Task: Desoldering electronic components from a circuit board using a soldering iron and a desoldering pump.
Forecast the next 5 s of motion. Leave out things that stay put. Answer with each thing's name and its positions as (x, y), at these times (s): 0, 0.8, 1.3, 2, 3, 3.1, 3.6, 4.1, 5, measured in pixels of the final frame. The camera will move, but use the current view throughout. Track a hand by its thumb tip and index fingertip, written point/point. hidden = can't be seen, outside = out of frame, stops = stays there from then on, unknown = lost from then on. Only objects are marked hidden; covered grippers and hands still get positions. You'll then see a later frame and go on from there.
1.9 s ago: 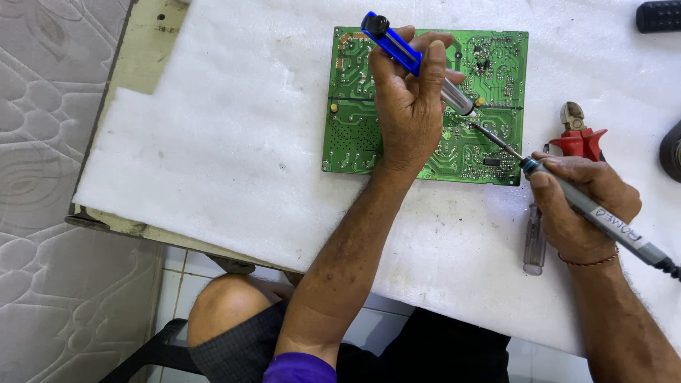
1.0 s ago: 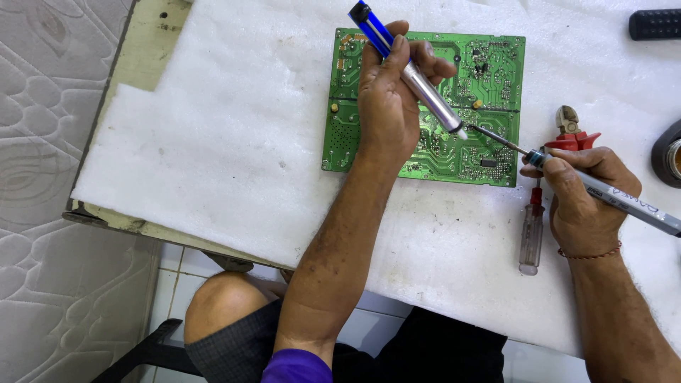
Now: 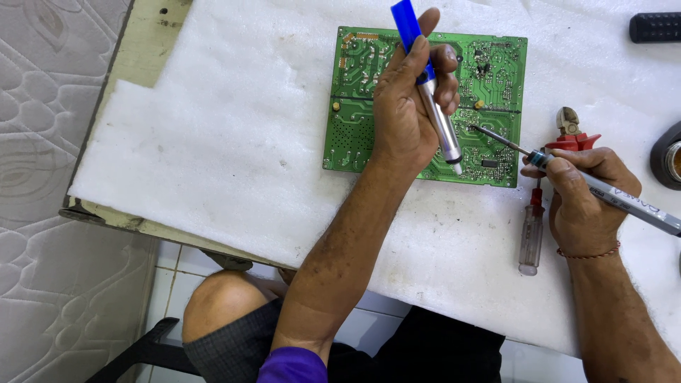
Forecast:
blue and silver desoldering pump: (428, 88) (436, 68) (437, 70) (449, 69) (423, 69) (422, 70) (424, 71) (406, 67) (422, 67)
gray soldering iron: (581, 180) (580, 183) (581, 179) (592, 177) (574, 190) (573, 191) (577, 188) stops
left hand: (421, 48)/(436, 18) (463, 64)/(440, 44) (464, 64)/(441, 43) (474, 69)/(456, 44) (440, 56)/(422, 42) (440, 56)/(422, 41) (443, 56)/(425, 41) (386, 37)/(398, 20) (423, 45)/(424, 30)
right hand: (553, 160)/(554, 161) (552, 163)/(555, 163) (552, 158)/(555, 160) (573, 160)/(575, 165) (544, 167)/(556, 166) (546, 166)/(557, 164) (548, 165)/(555, 163) stops

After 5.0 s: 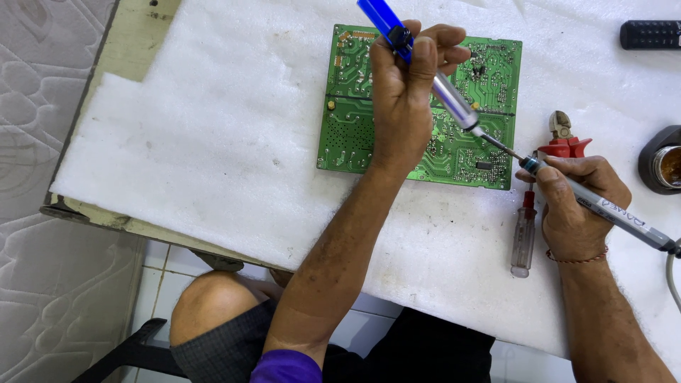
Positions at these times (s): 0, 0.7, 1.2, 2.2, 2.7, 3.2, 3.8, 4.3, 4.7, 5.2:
blue and silver desoldering pump: (419, 67) (451, 68) (461, 67) (425, 65) (387, 76) (401, 83) (426, 71) (437, 71) (445, 75) (452, 76)
left hand: (421, 45)/(422, 30) (475, 72)/(461, 44) (487, 80)/(472, 45) (444, 58)/(428, 42) (357, 40)/(399, 55) (353, 44)/(420, 70) (441, 46)/(435, 40) (465, 67)/(453, 51) (476, 74)/(459, 58) (482, 78)/(471, 63)

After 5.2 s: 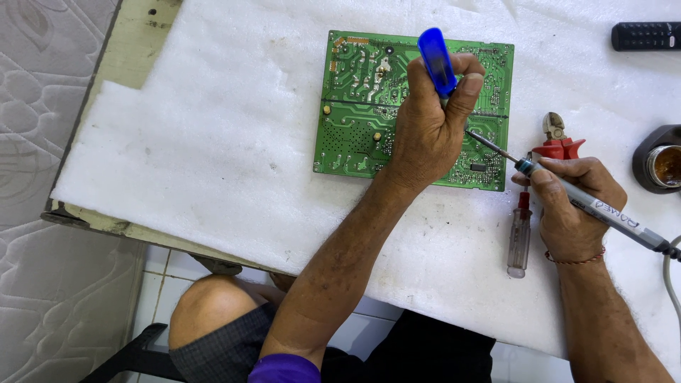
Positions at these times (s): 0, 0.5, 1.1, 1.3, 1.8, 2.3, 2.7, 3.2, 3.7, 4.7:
blue and silver desoldering pump: (444, 81) (390, 72) (398, 69) (403, 72) (407, 71) (406, 71) (407, 72) (410, 69) (413, 68) (397, 63)
gray soldering iron: (567, 190) (567, 192) (566, 190) (572, 177) (578, 174) (570, 181) (565, 185) (570, 179) stops
left hand: (473, 82)/(462, 68) (386, 50)/(387, 47) (395, 47)/(402, 44) (404, 48)/(410, 49) (406, 48)/(412, 47) (414, 48)/(411, 46) (419, 52)/(412, 44) (413, 49)/(412, 44) (420, 53)/(416, 44) (395, 43)/(398, 38)
right hand: (536, 168)/(542, 168) (538, 170)/(544, 170) (536, 168)/(542, 167) (547, 154)/(546, 168) (558, 152)/(556, 164) (546, 160)/(547, 169) (534, 166)/(541, 166) (537, 162)/(543, 159) (543, 153)/(545, 163) (544, 155)/(546, 161)

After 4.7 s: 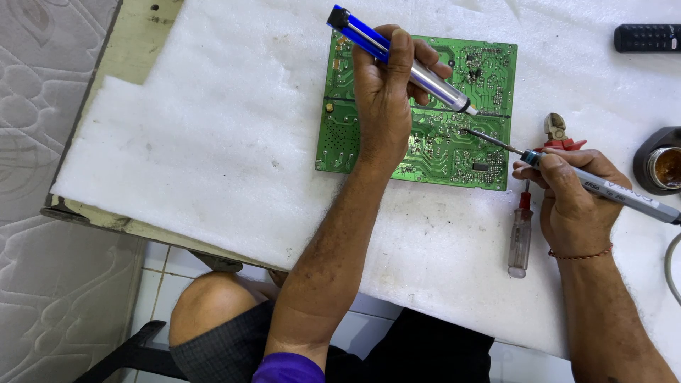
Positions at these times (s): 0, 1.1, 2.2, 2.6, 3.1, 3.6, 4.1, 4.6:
blue and silver desoldering pump: (401, 62) (400, 89) (409, 58) (426, 65) (435, 67) (427, 68) (404, 64) (411, 66)
left hand: (399, 42)/(402, 36) (359, 32)/(417, 88) (417, 43)/(415, 30) (453, 62)/(438, 45) (464, 69)/(447, 52) (448, 62)/(440, 45) (418, 51)/(412, 42) (428, 54)/(419, 43)

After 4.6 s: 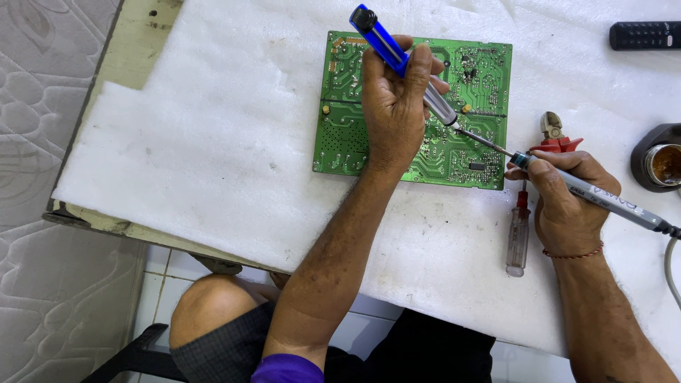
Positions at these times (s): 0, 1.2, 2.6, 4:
gray soldering iron: (559, 178) (547, 199) (564, 189) (566, 185)
left hand: (422, 56)/(413, 45) (435, 62)/(423, 51) (426, 58)/(418, 46) (428, 59)/(419, 41)
right hand: (532, 160)/(532, 158) (518, 184)/(537, 176) (535, 169)/(541, 169) (536, 165)/(543, 164)

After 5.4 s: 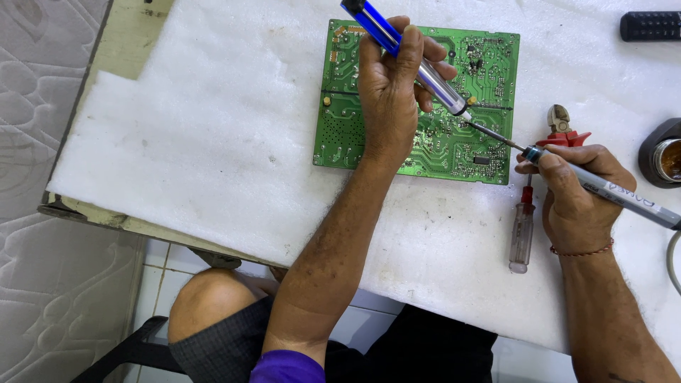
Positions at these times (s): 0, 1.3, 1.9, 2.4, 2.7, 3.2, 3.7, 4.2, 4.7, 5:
blue and silver desoldering pump: (406, 56) (411, 56) (412, 57) (414, 57) (413, 58) (405, 54) (405, 53) (418, 83) (417, 53) (435, 52)
gray soldering iron: (574, 172) (572, 178) (570, 180) (561, 189) (555, 192) (568, 182) stops
left hand: (410, 37)/(411, 29) (425, 44)/(419, 29) (427, 44)/(420, 31) (429, 44)/(421, 30) (428, 44)/(420, 32) (411, 37)/(409, 24) (413, 37)/(410, 20) (387, 19)/(436, 80) (426, 20)/(423, 28) (464, 45)/(446, 34)
right hand: (544, 155)/(547, 154) (545, 162)/(550, 162) (541, 162)/(546, 159) (532, 168)/(546, 163) (527, 176)/(543, 167) (542, 161)/(544, 160) stops

